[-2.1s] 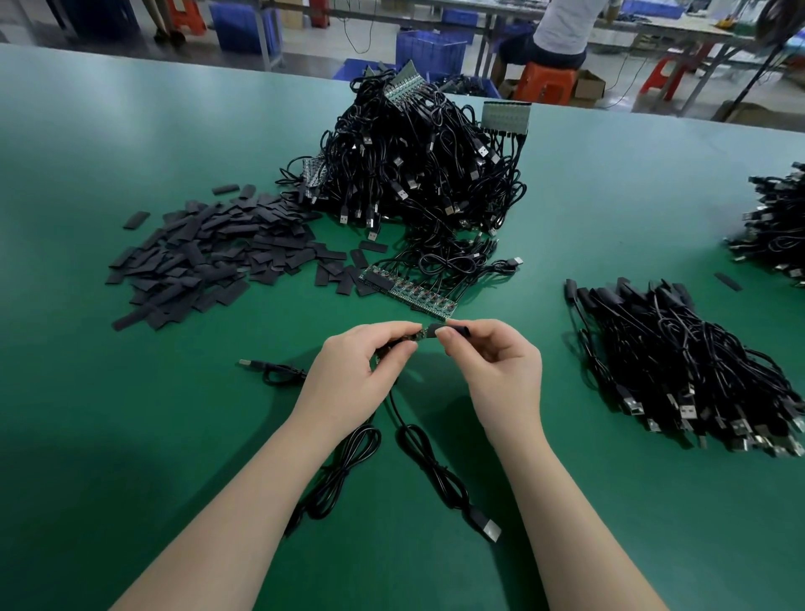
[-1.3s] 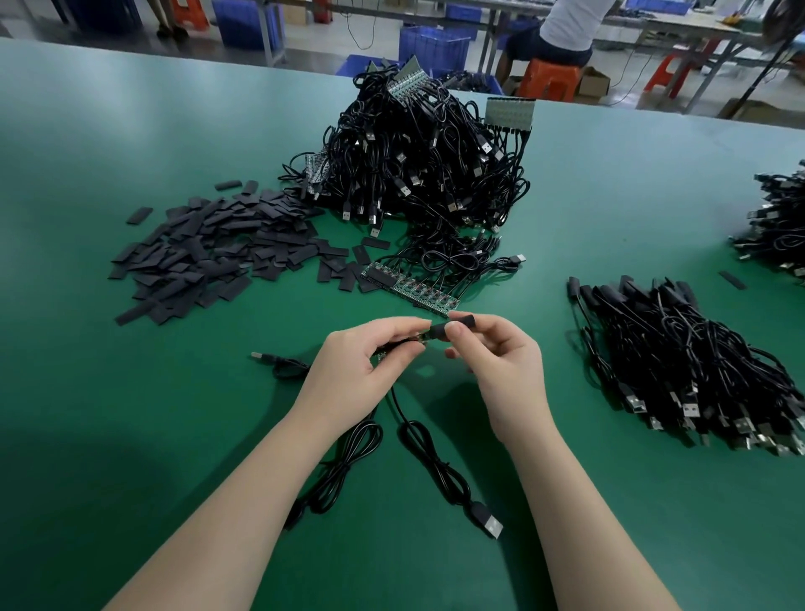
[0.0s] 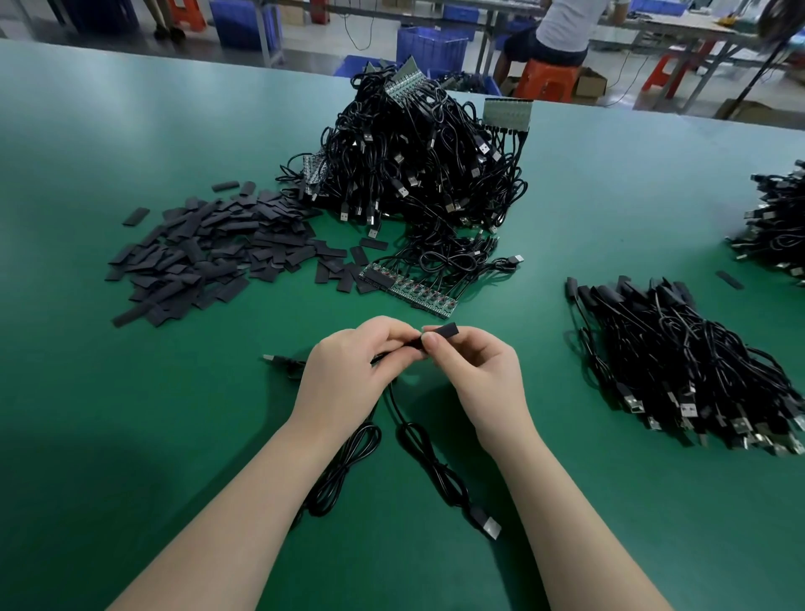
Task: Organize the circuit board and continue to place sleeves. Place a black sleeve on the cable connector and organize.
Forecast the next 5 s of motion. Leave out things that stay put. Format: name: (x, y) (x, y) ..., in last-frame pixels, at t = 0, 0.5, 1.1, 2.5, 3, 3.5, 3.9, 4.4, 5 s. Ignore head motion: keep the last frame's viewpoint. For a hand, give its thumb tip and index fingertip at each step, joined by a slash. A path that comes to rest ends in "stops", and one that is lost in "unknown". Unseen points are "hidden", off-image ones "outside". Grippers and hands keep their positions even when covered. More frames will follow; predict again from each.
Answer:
black USB cable with small circuit board: (297, 369) (291, 371) (300, 376) (469, 323) (677, 318) hidden hidden hidden hidden
black USB cable with small circuit board: (342, 465) (342, 465) (342, 465) (342, 465) (342, 465) (347, 461) (346, 463) (366, 456) (363, 455)
flat black sleeve: (439, 334) (420, 326) (422, 328) (589, 293) (668, 299) hidden hidden hidden hidden
left hand: (416, 352)/(418, 339) (401, 342)/(405, 321) (397, 345)/(419, 307) (407, 323)/(401, 291) (378, 319)/(385, 294) (374, 340)/(378, 339) (372, 340)/(385, 334) (408, 347)/(419, 336) (410, 348)/(415, 346)
right hand: (422, 336)/(422, 337) (420, 342)/(434, 295) (414, 345)/(429, 294) (497, 284)/(479, 293) (662, 308)/(684, 319) (393, 357)/(412, 336) (378, 370)/(390, 339) (419, 343)/(430, 332) (417, 340)/(420, 341)

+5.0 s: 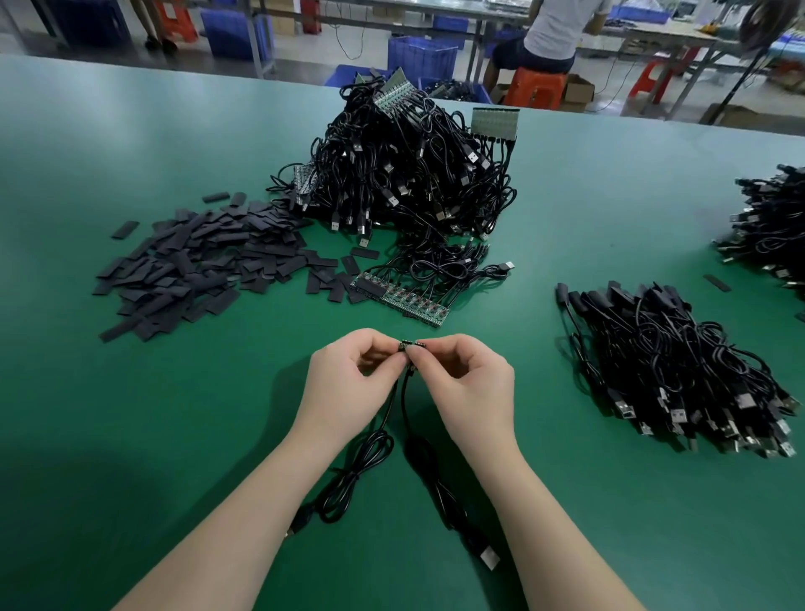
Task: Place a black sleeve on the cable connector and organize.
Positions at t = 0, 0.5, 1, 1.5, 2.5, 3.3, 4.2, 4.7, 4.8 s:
black USB cable with small circuit board: (430, 474) (453, 429) (376, 259) (333, 344) (317, 349) (290, 413) stops
flat black sleeve: hidden hidden hidden (266, 308) (441, 346) (438, 346) (430, 346) stops
left hand: (402, 358)/(406, 355) (386, 341)/(376, 303) (280, 291)/(285, 269) (257, 317)/(261, 312) (414, 386)/(414, 363) (410, 364)/(418, 333) (414, 364)/(426, 352) (413, 364)/(421, 340) (418, 370)/(426, 336)
right hand: (408, 350)/(412, 351) (502, 313)/(503, 319) (471, 253)/(481, 250) (432, 365)/(418, 363) (439, 343)/(448, 352) (427, 341)/(435, 323) (415, 355)/(427, 323) (420, 346)/(430, 349) (414, 350)/(432, 351)

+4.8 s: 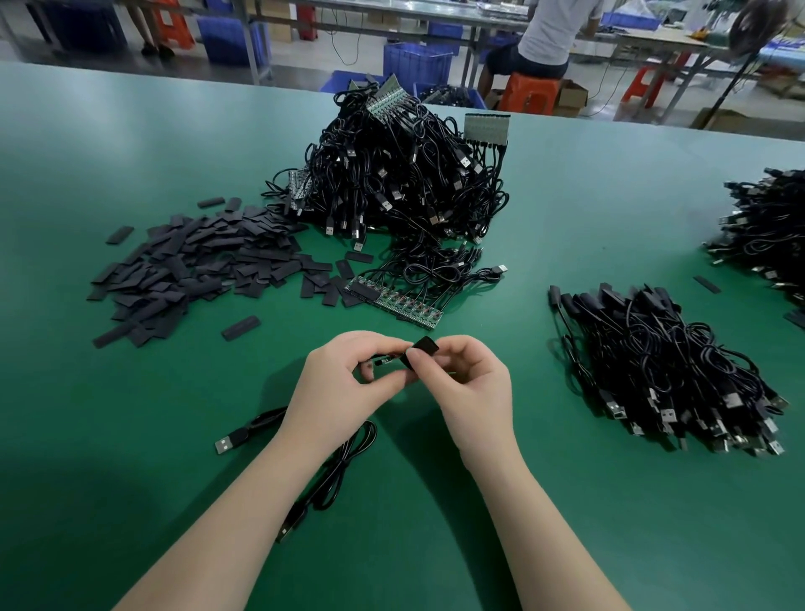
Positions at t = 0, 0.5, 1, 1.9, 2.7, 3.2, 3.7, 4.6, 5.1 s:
black USB cable with small circuit board: (278, 416) (271, 414) (273, 414) (276, 418) (277, 421) (279, 424) (277, 427) (274, 440) (275, 443)
flat black sleeve: (420, 350) (414, 349) (435, 343) (434, 345) (429, 346) (434, 342) (431, 344) stops
left hand: (410, 372)/(417, 338) (400, 367)/(412, 322) (403, 364)/(404, 329) (398, 358)/(416, 333) (411, 363)/(411, 328) (405, 367)/(415, 330) (397, 358)/(408, 340) stops
right hand: (406, 352)/(423, 354) (401, 357)/(406, 335) (420, 349)/(426, 347) (422, 347)/(432, 351) (418, 347)/(422, 347) (426, 346)/(428, 343) (420, 348)/(425, 346) (417, 351)/(420, 344) (417, 348)/(421, 335)

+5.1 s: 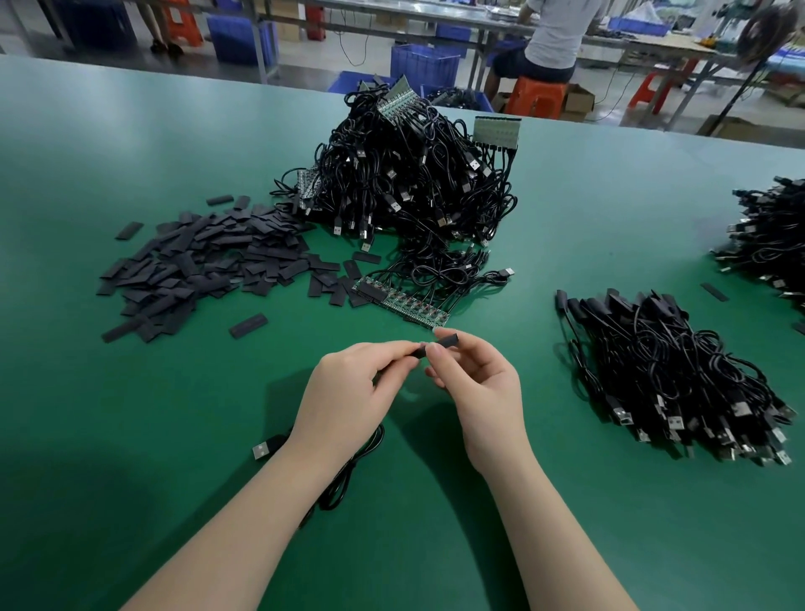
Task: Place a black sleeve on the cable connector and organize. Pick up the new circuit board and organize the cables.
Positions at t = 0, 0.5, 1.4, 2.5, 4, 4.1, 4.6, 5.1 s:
black USB cable with small circuit board: (283, 441) (287, 438) (380, 382) hidden hidden hidden hidden hidden
black USB cable with small circuit board: (351, 462) (351, 462) (351, 462) (351, 462) (351, 462) (351, 462) (349, 461) (372, 364)
flat black sleeve: (436, 345) (437, 347) (369, 297) hidden hidden hidden hidden hidden
pile of sleeved black USB cables: (670, 372) (670, 372) (670, 372) (670, 372) (639, 313) stops
left hand: (409, 359)/(421, 342) (413, 362)/(424, 337) (379, 320)/(389, 310) (380, 331)/(390, 327) (376, 332)/(388, 328) (373, 330)/(385, 328) (385, 358)/(382, 347) (366, 370)/(379, 349)
right hand: (426, 349)/(431, 336) (426, 351)/(433, 333) (379, 383)/(373, 364) (593, 391)/(687, 334) (568, 322)/(638, 272) (527, 309)/(578, 264) (400, 334)/(416, 299) (396, 333)/(402, 310)

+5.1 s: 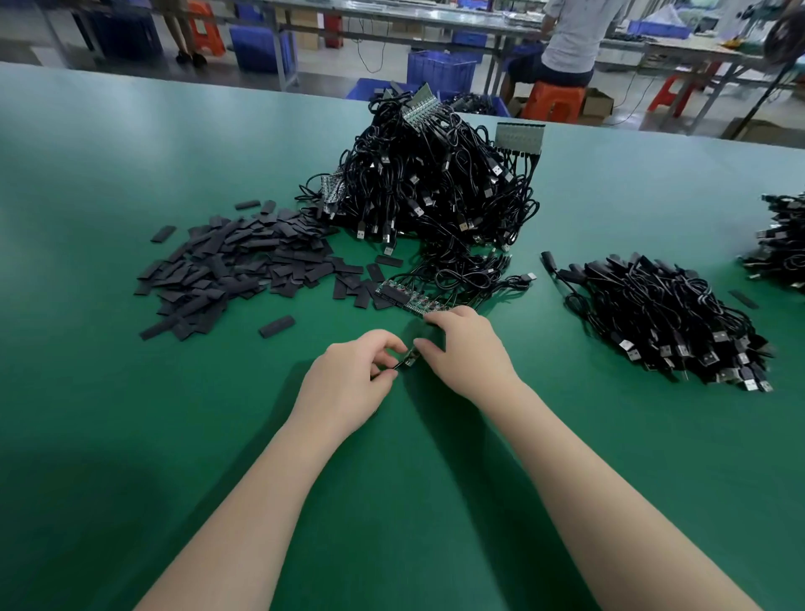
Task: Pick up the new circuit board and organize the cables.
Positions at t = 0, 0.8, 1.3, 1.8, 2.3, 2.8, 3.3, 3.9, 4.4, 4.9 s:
black USB cable with small circuit board: (398, 365) (339, 386) (337, 383) (330, 384) stops
flat black sleeve: (277, 326) (282, 324) (427, 364) (428, 362) (461, 344) (457, 356) (455, 349) (458, 351) stops
left hand: (390, 371)/(403, 351) (275, 326)/(277, 317) (438, 363)/(434, 361) (426, 368)/(435, 357) (423, 356)/(426, 331) (438, 367)/(447, 351) (438, 362)/(447, 341) (443, 362)/(449, 346) (433, 360)/(443, 339) (432, 357)/(441, 339)
right hand: (419, 335)/(424, 313) (436, 360)/(437, 360) (444, 364)/(438, 358) (437, 362)/(437, 351) (474, 342)/(475, 346) (458, 354)/(461, 360) (455, 352)/(456, 340) (446, 359)/(447, 354) (458, 351)/(464, 349) (458, 352)/(466, 347)

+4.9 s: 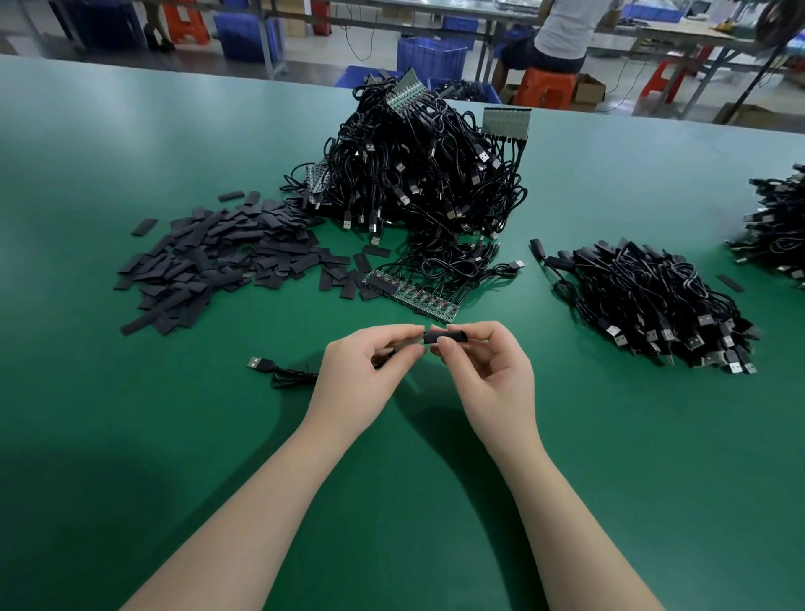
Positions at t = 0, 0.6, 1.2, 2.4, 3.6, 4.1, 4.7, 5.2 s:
black USB cable with small circuit board: (309, 377) (311, 378) (309, 376) (307, 376) (311, 373) (312, 370) (311, 368) (423, 358)
flat black sleeve: (445, 336) (449, 336) (445, 336) (455, 343) (450, 337) (446, 333) (440, 331) (490, 311)
left hand: (417, 347)/(426, 328) (421, 350)/(433, 329) (421, 352)/(429, 326) (424, 364)/(428, 344) (418, 353)/(425, 342) (412, 350)/(420, 331) (408, 349)/(419, 323) (422, 363)/(428, 349)
right hand: (443, 341)/(450, 336) (444, 341)/(454, 340) (441, 342)/(449, 340) (448, 334)/(450, 327) (427, 347)/(423, 346) (431, 342)/(431, 325) (429, 342)/(436, 316) (434, 346)/(426, 345)

